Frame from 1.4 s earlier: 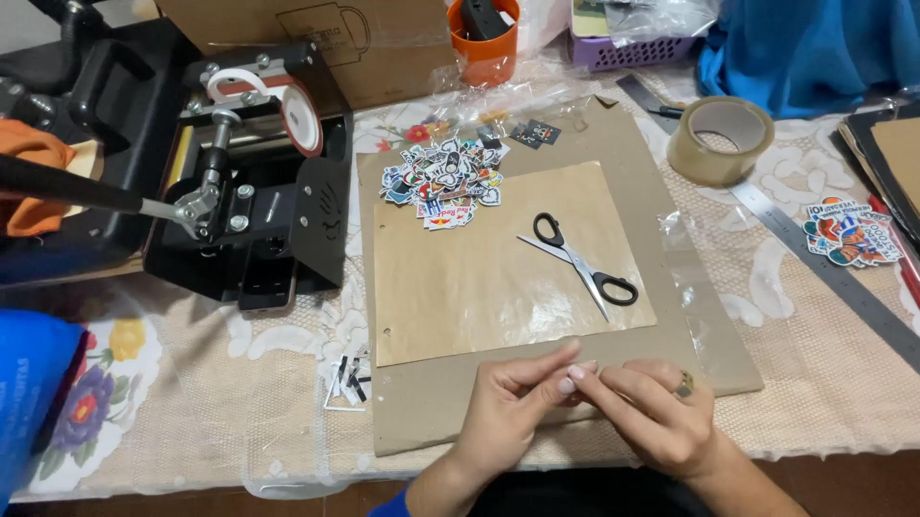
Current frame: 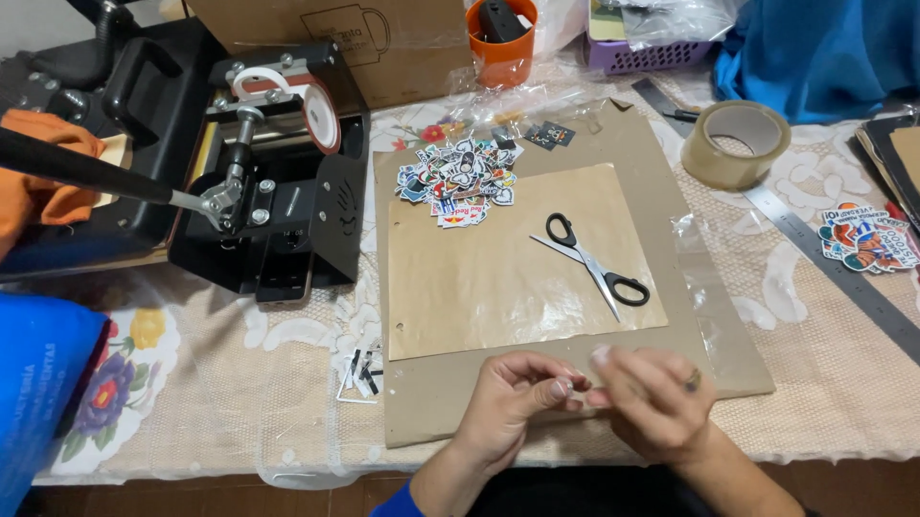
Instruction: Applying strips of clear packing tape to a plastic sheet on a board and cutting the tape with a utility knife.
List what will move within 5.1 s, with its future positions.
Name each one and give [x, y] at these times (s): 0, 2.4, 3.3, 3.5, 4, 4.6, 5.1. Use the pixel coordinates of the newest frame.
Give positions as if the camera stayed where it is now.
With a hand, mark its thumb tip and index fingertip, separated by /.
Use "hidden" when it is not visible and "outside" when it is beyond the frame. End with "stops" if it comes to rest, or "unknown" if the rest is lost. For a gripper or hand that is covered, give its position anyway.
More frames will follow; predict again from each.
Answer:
black-handled scissors: [592, 266] [592, 266] [675, 247] [685, 249] stops
glossy tan sheet with punched holes: [520, 264] [520, 264] [520, 278] [525, 275] [527, 269] [537, 314] [538, 294]
large pile of assorted stickers: [456, 177] [456, 177] [456, 177] [456, 177] [459, 169] [440, 150] [425, 158]
left hand: [571, 386]/[572, 378] [532, 349]/[531, 326] [482, 341]/[487, 305] [505, 309]/[510, 253] [504, 259]/[512, 208] [468, 200]/[476, 171] [368, 304]/[363, 268]
right hand: [598, 401]/[604, 359] outside [675, 274]/[684, 255] [535, 382]/[515, 325] [526, 397]/[510, 330] [547, 441]/[525, 380] [596, 361]/[561, 341]

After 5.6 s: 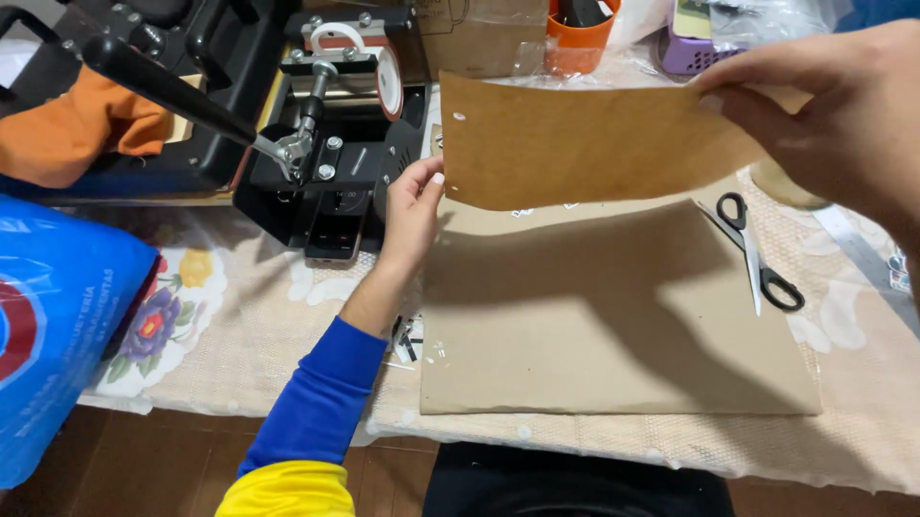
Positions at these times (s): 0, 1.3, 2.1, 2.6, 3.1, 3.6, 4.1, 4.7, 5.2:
black-handled scissors: [750, 250] [750, 250] [770, 244] [845, 241] [790, 226] stops
glossy tan sheet with punched holes: [589, 144] [612, 343] [625, 332] [602, 293] stops
roll of clear packing tape: [788, 187] [788, 187] [788, 187] [788, 187] [817, 159] [831, 153] [630, 276] stops
left hand: [441, 177]/[452, 158] [529, 181]/[533, 125] [570, 286]/[591, 225] [522, 347]/[552, 269] [546, 324]/[564, 254] [535, 317]/[547, 240] [562, 244]/[584, 206] [583, 252]/[597, 239] [579, 246]/[587, 244]
right hand: [714, 85]/[706, 84] [636, 406]/[635, 352] [712, 343]/[729, 294] [829, 303]/[832, 285] [754, 204]/[758, 173] [791, 190]/[809, 184] [655, 298]/[627, 288] [650, 300]/[625, 289] [652, 306]/[626, 292]

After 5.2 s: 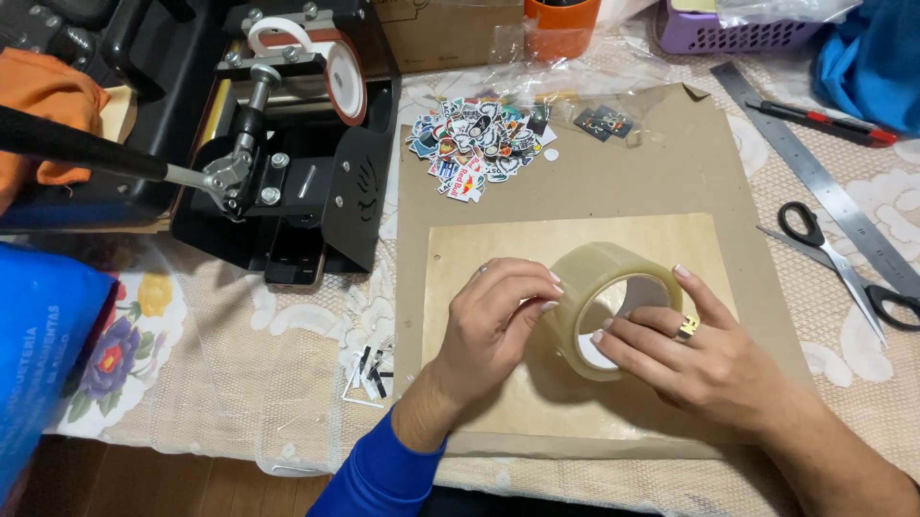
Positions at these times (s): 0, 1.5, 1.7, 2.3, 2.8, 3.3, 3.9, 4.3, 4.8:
roll of clear packing tape: [614, 310] [769, 325] [741, 315] [701, 314] stops
left hand: [547, 294]/[555, 293] [455, 488]/[443, 397] [422, 436]/[416, 385] [392, 391]/[401, 390] [397, 405]/[402, 402] [389, 398]/[402, 401] [389, 388]/[398, 389] [366, 406]/[383, 404] [356, 390]/[373, 383]
right hand: [636, 356]/[608, 336] [755, 402]/[787, 389] [721, 385]/[751, 365] [671, 383]/[720, 357] [672, 377]/[721, 355] [674, 377]/[724, 354] [676, 379]/[727, 355] [675, 372]/[724, 353] [674, 371]/[724, 353]

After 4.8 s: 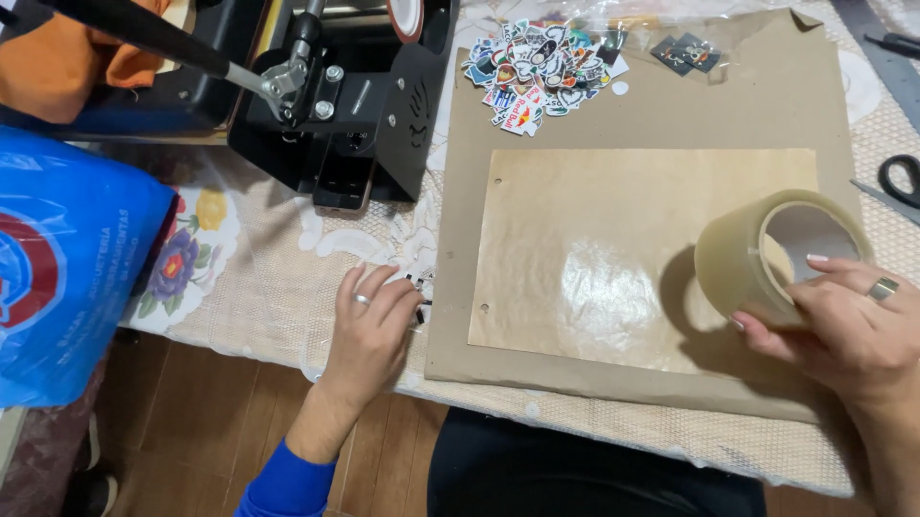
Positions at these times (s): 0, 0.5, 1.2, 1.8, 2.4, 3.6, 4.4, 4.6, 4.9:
roll of clear packing tape: [782, 261] [778, 260] [776, 260] [773, 262] [769, 263] [771, 258] [752, 310] [760, 344] [760, 368]
left hand: [403, 305]/[420, 301] [438, 308]/[444, 312] [429, 304]/[428, 291] [420, 285]/[426, 282] [429, 253]/[441, 257] [360, 275]/[359, 259] [575, 271]/[599, 242] [654, 275]/[688, 243] [692, 307]/[722, 289]
right hand: [735, 317]/[796, 302] [734, 320]/[797, 304] [733, 319]/[796, 302] [730, 319]/[787, 296] [726, 319]/[782, 302] [730, 314]/[792, 297] [727, 388]/[767, 361] [713, 425]/[766, 395] [713, 434]/[753, 411]

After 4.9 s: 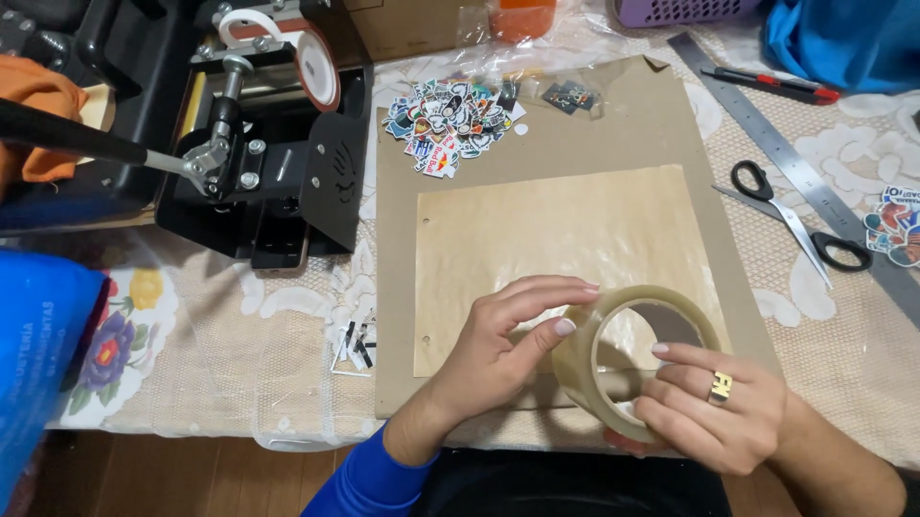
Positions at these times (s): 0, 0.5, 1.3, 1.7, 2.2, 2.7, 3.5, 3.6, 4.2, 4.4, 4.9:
glossy tan sheet with punched holes: [561, 267] [561, 267] [561, 267] [561, 267] [561, 267] [561, 267] [554, 271] [553, 265] [546, 242] stops
roll of clear packing tape: [637, 362] [611, 369] [688, 326] [781, 344] [840, 339] [847, 343] [785, 389] [751, 358] [771, 304] [800, 306] [836, 310]
left hand: [570, 319]/[592, 300] [548, 315]/[554, 321] [401, 292]/[406, 294] [324, 303]/[324, 299] [388, 341]/[366, 307] [385, 342]/[383, 333] [441, 320]/[442, 319] [436, 310]/[438, 309] [396, 300]/[394, 300] [385, 307]/[384, 309] [383, 316]/[380, 313]
right hand: [617, 428]/[646, 400] [591, 448]/[624, 409] [702, 392]/[712, 315] [807, 379]/[812, 307] [850, 385]/[888, 290] [862, 383]/[869, 295] [736, 364]/[726, 326] [751, 319]/[711, 312] [805, 322]/[795, 254] [821, 334]/[830, 259] [863, 347]/[867, 259]

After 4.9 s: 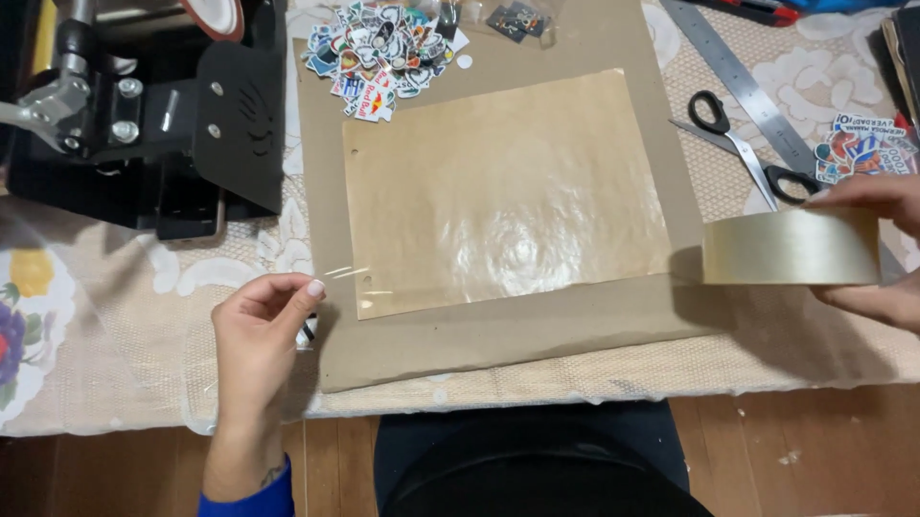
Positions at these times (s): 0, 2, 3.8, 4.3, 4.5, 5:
roll of clear packing tape: [791, 247] hidden [738, 234] [719, 234] [722, 233] [736, 236]
left hand: [321, 285]/[317, 281] [349, 306]/[321, 276] [356, 295]/[330, 267] stops

